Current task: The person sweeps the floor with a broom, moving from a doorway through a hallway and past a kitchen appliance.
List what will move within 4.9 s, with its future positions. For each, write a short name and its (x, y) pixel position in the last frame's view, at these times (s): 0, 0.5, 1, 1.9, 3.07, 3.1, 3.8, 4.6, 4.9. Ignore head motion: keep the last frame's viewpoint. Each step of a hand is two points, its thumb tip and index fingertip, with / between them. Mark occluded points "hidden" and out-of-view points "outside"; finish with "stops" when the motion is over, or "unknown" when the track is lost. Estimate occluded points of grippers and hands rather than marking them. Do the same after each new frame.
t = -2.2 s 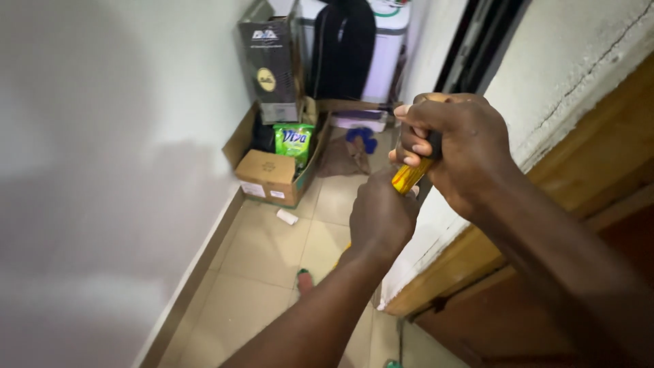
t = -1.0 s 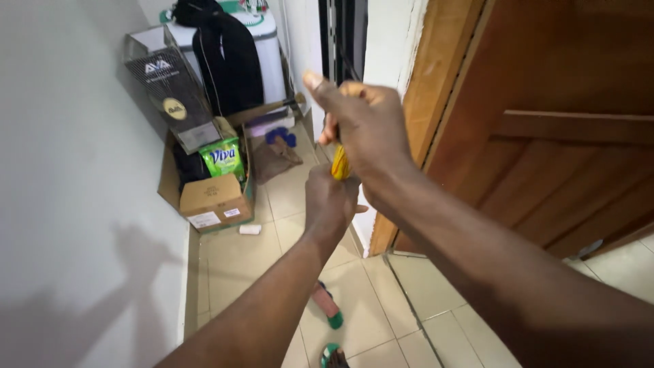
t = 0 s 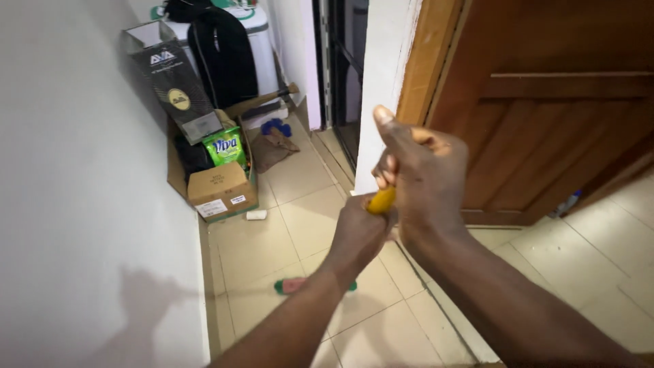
broom with yellow handle and pink-green head: (379, 202) (255, 219) (225, 205) (220, 162) (223, 113) (227, 113) (286, 60) (232, 79) (270, 53)
left hand: (398, 207)/(403, 210) (351, 199)/(356, 200) (307, 199)/(309, 206) (292, 159)/(296, 160) (279, 123)/(286, 122) (281, 125)/(286, 125) (302, 81)/(301, 86) (279, 81)/(274, 85) (284, 70)/(285, 77)
right hand: (380, 121)/(392, 167) (332, 127)/(331, 145) (262, 152)/(262, 174) (259, 102)/(259, 116) (240, 64)/(240, 75) (241, 67)/(241, 79) (277, 13)/(276, 19) (261, 42)/(255, 50) (268, 13)/(261, 17)

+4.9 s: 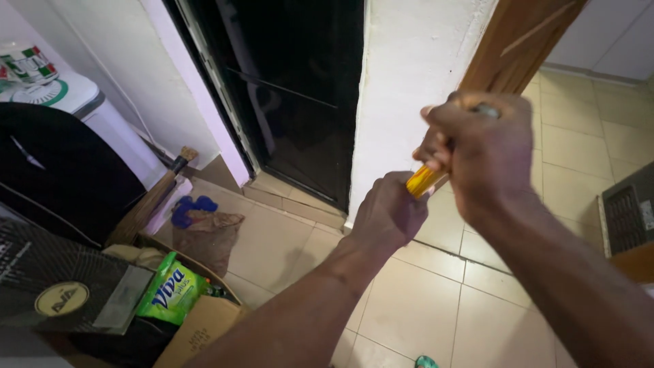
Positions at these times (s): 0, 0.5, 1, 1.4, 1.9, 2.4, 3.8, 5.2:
broom with yellow handle and pink-green head: (420, 182) (274, 229) (319, 235) (357, 234) (357, 244) (353, 226) (309, 183) (291, 181)
left hand: (429, 191)/(421, 198) (350, 201)/(354, 204) (405, 215)/(394, 220) (444, 217)/(427, 231) (442, 217)/(430, 227) (434, 223)/(430, 227) (385, 190)/(388, 192) (357, 192)/(360, 190)
right hand: (430, 115)/(443, 135) (347, 162)/(350, 176) (404, 162)/(406, 185) (450, 163)/(460, 187) (444, 162)/(457, 187) (485, 145)/(492, 170) (426, 106)/(427, 137) (402, 127)/(392, 143)

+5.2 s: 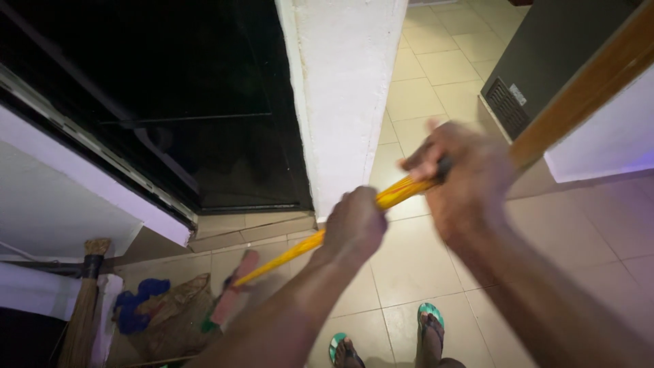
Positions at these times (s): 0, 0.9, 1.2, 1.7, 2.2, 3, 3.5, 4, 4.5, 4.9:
broom with yellow handle and pink-green head: (312, 242) (382, 228) (450, 235) (566, 230) (606, 238) (539, 333) (632, 308) (521, 315) (561, 287) (629, 270)
left hand: (379, 211)/(376, 206) (440, 207)/(439, 209) (501, 211)/(496, 214) (628, 198)/(617, 203) outside (557, 272)/(552, 271) outside (544, 264)/(538, 260) (597, 246)/(589, 244) outside
right hand: (437, 128)/(442, 151) (501, 135)/(506, 169) (597, 130)/(607, 166) outside outside outside outside outside outside outside

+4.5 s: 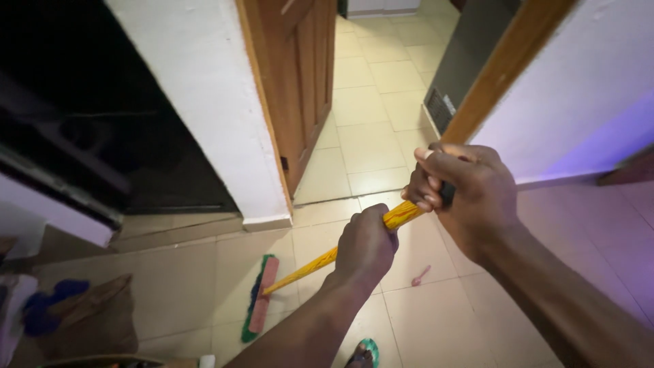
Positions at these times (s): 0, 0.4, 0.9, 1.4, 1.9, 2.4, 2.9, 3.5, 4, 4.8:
broom with yellow handle and pink-green head: (327, 259) (385, 242) (413, 239) (320, 239) (381, 238) (365, 205) (442, 205) (544, 187) (443, 187) (531, 171)
left hand: (392, 225)/(390, 224) (454, 213)/(452, 212) (513, 188)/(503, 187) (390, 206)/(388, 202) (484, 204)/(479, 201) (444, 181)/(443, 173) (492, 196)/(493, 195) (638, 157)/(624, 157) (493, 186)/(484, 189) (653, 147)/(639, 145)
right hand: (426, 153)/(442, 184) (510, 133)/(526, 168) (631, 71)/(640, 116) (432, 143)/(437, 169) (535, 131)/(549, 165) (515, 92)/(518, 118) (573, 124)/(574, 147) outside (540, 141)/(539, 157) outside

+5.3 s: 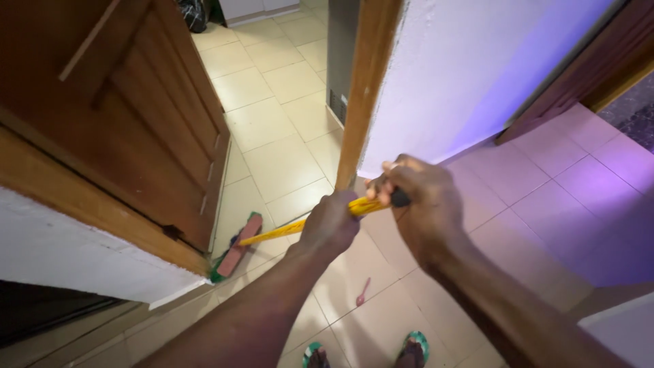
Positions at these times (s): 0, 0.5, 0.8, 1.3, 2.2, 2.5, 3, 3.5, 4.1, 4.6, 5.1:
broom with yellow handle and pink-green head: (293, 228) (384, 220) (437, 219) (448, 203) (488, 231) (486, 229) (459, 222) (328, 296) (361, 304) (407, 295) (418, 295)
left hand: (360, 213)/(357, 212) (457, 196)/(447, 197) (519, 199)/(505, 194) (533, 181)/(518, 174) (568, 200)/(549, 198) (564, 195)/(546, 195) (535, 188)/(523, 183) (376, 236)/(375, 232) (424, 243)/(416, 230) (484, 220)/(471, 212) (498, 218)/(485, 215)
right hand: (390, 165)/(395, 188) (504, 136)/(515, 149) (601, 124)/(609, 141) outside outside outside outside (432, 179)/(449, 204) (469, 176)/(501, 209) (532, 149)/(567, 180) (546, 147)/(582, 180)

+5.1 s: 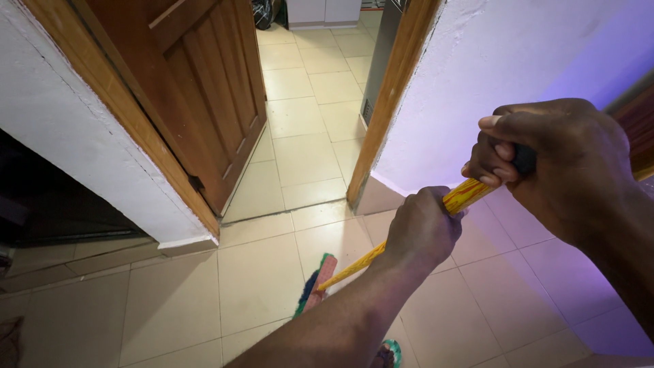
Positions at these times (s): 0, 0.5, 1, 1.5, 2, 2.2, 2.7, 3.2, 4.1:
broom with yellow handle and pink-green head: (374, 255) (374, 241) (300, 233) (343, 246) (356, 233) (364, 232) (434, 214) (496, 200) (512, 206)
left hand: (467, 207)/(458, 206) (464, 204)/(457, 200) (373, 222)/(369, 218) (418, 224)/(411, 221) (429, 212)/(420, 213) (430, 210)/(426, 210) (489, 190)/(482, 182) (560, 165)/(552, 166) (584, 171)/(567, 169)
right hand: (496, 126)/(521, 158) (542, 104)/(555, 138) (407, 171)/(415, 197) (451, 156)/(463, 187) (470, 145)/(483, 175) (469, 143)/(476, 169) (549, 118)/(566, 148) outside outside

